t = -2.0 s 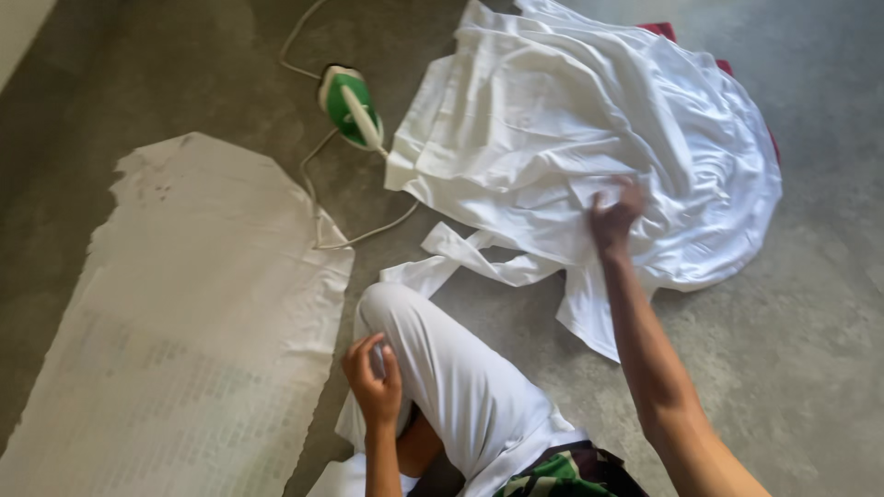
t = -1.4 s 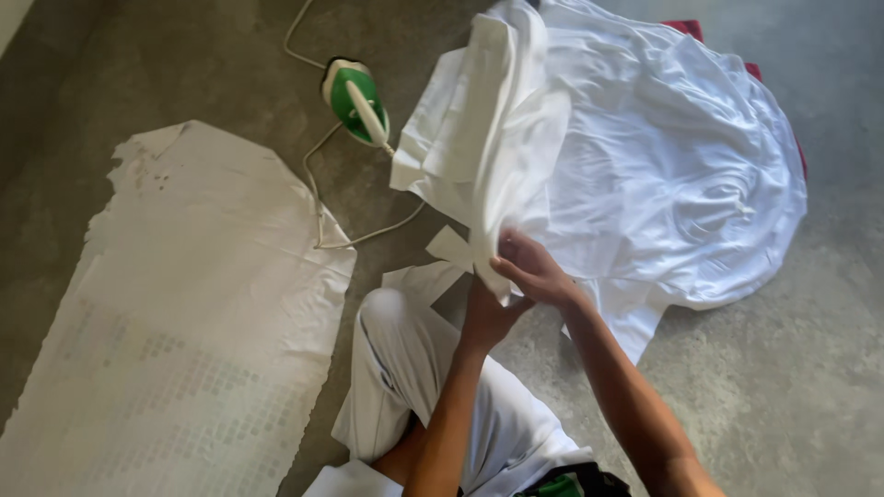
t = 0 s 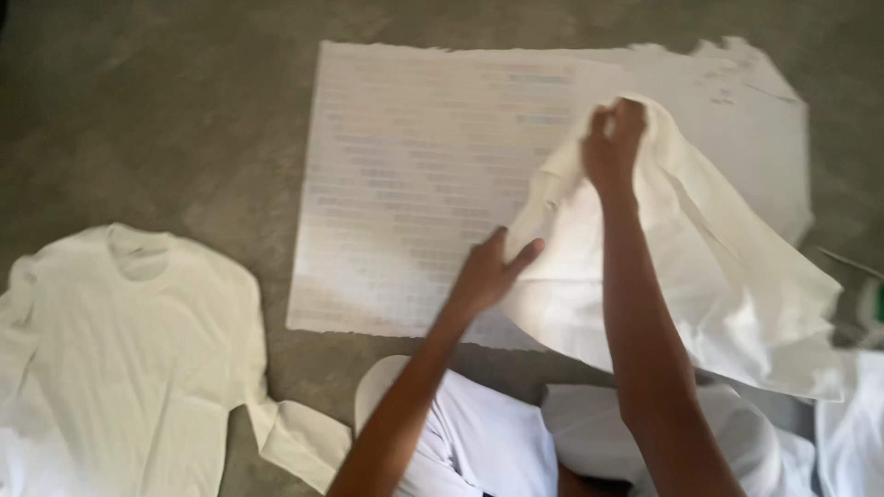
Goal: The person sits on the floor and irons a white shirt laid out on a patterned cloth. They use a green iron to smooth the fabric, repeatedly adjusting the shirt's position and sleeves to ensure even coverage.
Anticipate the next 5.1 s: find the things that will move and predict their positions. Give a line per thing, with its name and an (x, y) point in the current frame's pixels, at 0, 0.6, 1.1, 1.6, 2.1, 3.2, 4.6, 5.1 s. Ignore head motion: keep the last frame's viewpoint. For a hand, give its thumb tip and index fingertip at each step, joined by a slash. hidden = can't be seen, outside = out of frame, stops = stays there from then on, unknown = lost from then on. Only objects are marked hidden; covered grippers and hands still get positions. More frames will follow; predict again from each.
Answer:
white short-sleeved shirt: (677, 262) (522, 181) (520, 203) (524, 167) (535, 154) (536, 154) (534, 216) (530, 196)
left hand: (547, 241)/(510, 230) (360, 225)/(346, 214) (446, 130)/(450, 82) (424, 94)/(418, 37) (416, 14)/outside (481, 273)/(483, 235) (423, 73)/(417, 80) (376, 54)/(363, 41)
right hand: (605, 107)/(609, 109) (474, 134)/(460, 115) (615, 109)/(620, 100) (590, 109)/(614, 68) (678, 36)/(684, 10) (696, 207)/(702, 213) (654, 100)/(685, 89) (675, 88)/(682, 94)

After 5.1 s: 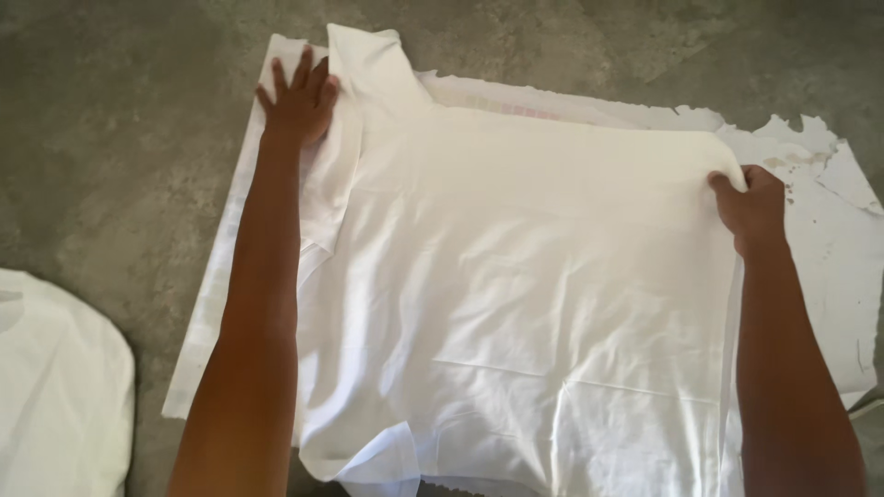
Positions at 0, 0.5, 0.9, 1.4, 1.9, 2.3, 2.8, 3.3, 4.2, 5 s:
white short-sleeved shirt: (511, 283) (517, 274) (510, 288) (494, 294) (485, 285) (484, 295) (496, 314) (475, 330) (504, 333) (482, 327)
left hand: (333, 78)/(324, 58) (350, 13)/outside (362, 171)/(320, 135) (205, 166)/(219, 163) (234, 176)/(231, 176) (265, 261)/(240, 256) (324, 444)/(333, 422) (359, 321)/(329, 337) (394, 81)/(412, 54) (426, 126)/(391, 86)
right hand: (715, 175)/(722, 183) (725, 161)/(728, 160) (724, 203)/(765, 197) (733, 233)/(739, 239) (734, 257)/(730, 266) (708, 334)/(719, 363) (733, 363)/(748, 352) (717, 393)/(732, 391) (693, 292)/(734, 273) (686, 289)/(729, 273)

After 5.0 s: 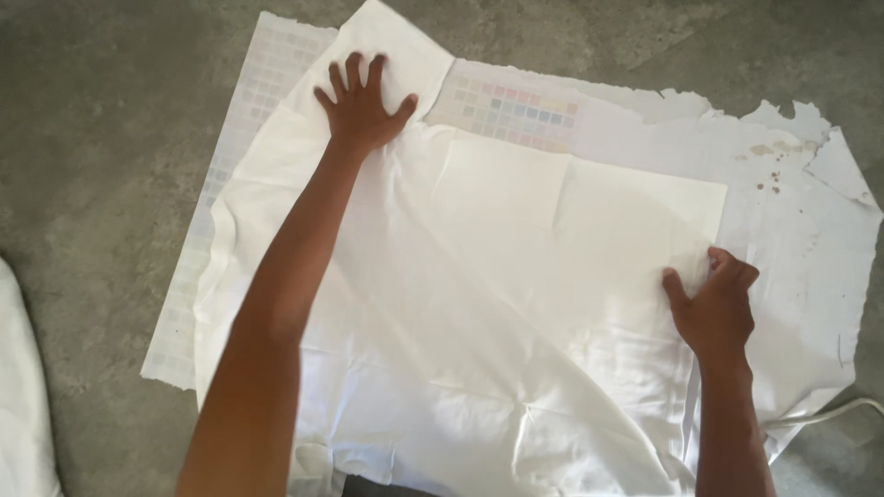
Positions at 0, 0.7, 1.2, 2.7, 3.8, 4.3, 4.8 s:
white short-sleeved shirt: (463, 304) (434, 268) (464, 304) stops
green and white iron: outside outside outside (521, 259) (582, 273) (626, 321) (639, 281)
left hand: (413, 99)/(380, 58) (493, 360)/(520, 311) (514, 446)/(549, 421) (303, 339)/(293, 278) (308, 338)/(290, 279) stops
right hand: (669, 273)/(715, 258) (651, 361)/(675, 319) outside (465, 249)/(523, 243) (549, 281)/(597, 275) (610, 341)/(640, 329) (623, 280)/(664, 279)

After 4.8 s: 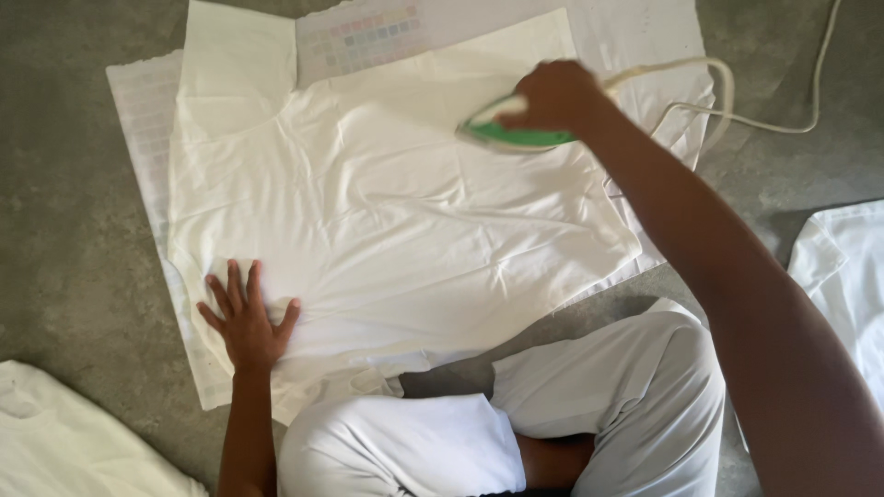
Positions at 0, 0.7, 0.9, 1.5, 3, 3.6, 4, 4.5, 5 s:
green and white iron: (522, 121) (501, 93) (456, 110) (476, 118) (254, 186) (254, 187) (368, 121) (403, 123) (375, 146)
left hand: (297, 300)/(254, 264) (297, 299)/(249, 262) (298, 300)/(250, 263) (303, 303)/(257, 264) (297, 308)/(245, 267) (296, 308)/(244, 268) (300, 308)/(248, 267) (301, 305)/(252, 266) (280, 289)/(260, 266)
right hand: (495, 123)/(529, 106) (475, 93)/(512, 77) (432, 108)/(471, 92) (443, 130)/(476, 102) (197, 188)/(245, 149) (207, 204)/(242, 162) (315, 113)/(359, 84) (358, 116)/(400, 89) (322, 148)/(367, 114)

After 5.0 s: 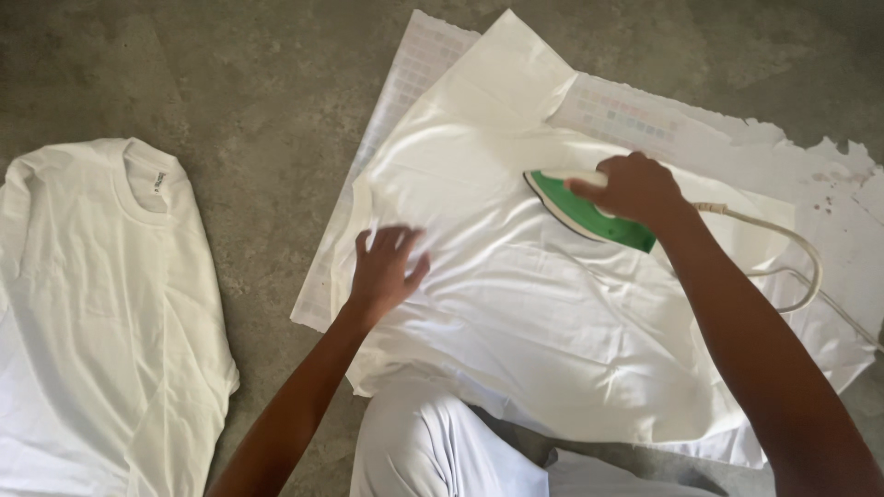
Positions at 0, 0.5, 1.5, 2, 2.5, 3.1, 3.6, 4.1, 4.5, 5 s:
green and white iron: (591, 207) (500, 115) (549, 88) (538, 100) (533, 73) (513, 89) (495, 94) (540, 101) (611, 169) (609, 191)
left hand: (424, 260)/(424, 232) (441, 212)/(401, 163) (442, 213)/(400, 165) (439, 212)/(398, 163) (440, 209)/(399, 162) (440, 210)/(401, 162) (440, 210)/(404, 164) (441, 212)/(406, 163) (439, 214)/(404, 165) (437, 216)/(436, 176)
right hand: (559, 182)/(596, 178) (473, 110)/(499, 84) (521, 96)/(545, 59) (512, 100)/(543, 77) (515, 54)/(544, 29) (495, 83)/(508, 62) (468, 80)/(504, 72) (518, 87)/(553, 87) (596, 160)/(626, 149) (588, 175)/(618, 171)

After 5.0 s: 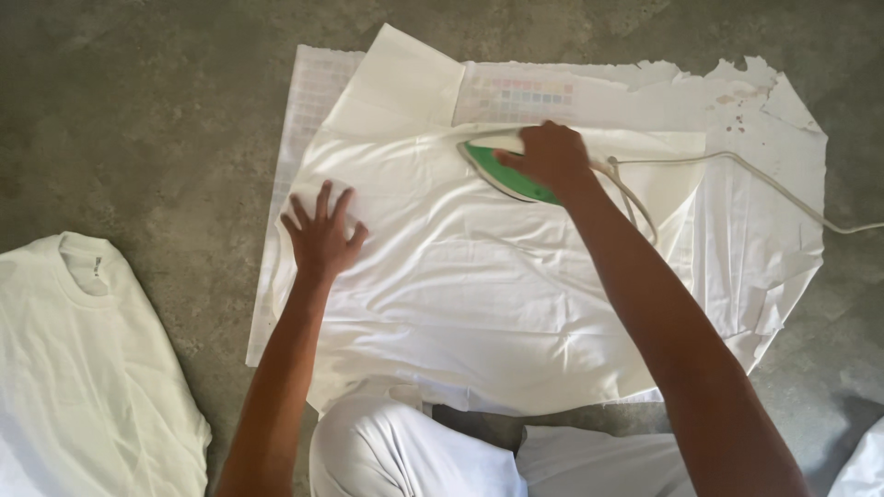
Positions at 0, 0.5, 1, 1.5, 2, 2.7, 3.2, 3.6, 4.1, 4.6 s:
green and white iron: (517, 166) (492, 175) (537, 187) (559, 237) (647, 230) (592, 267) (615, 240) (597, 223) (572, 237) (556, 265)
left hand: (359, 230)/(350, 193) (409, 181)/(407, 146) (412, 176)/(403, 142) (479, 168)/(450, 125) (520, 212)/(524, 189) (674, 384)/(696, 359) (648, 388)/(658, 380) (498, 274)/(491, 215) (478, 256)/(474, 211) (493, 211)/(507, 184)
right hand: (488, 156)/(523, 143) (470, 174)/(495, 155) (516, 188)/(539, 167) (549, 246)/(567, 226) (632, 236)/(646, 214) (585, 289)/(591, 262) (601, 251)/(614, 224) (577, 212)/(605, 202) (550, 231)/(573, 213) (538, 277)/(555, 245)

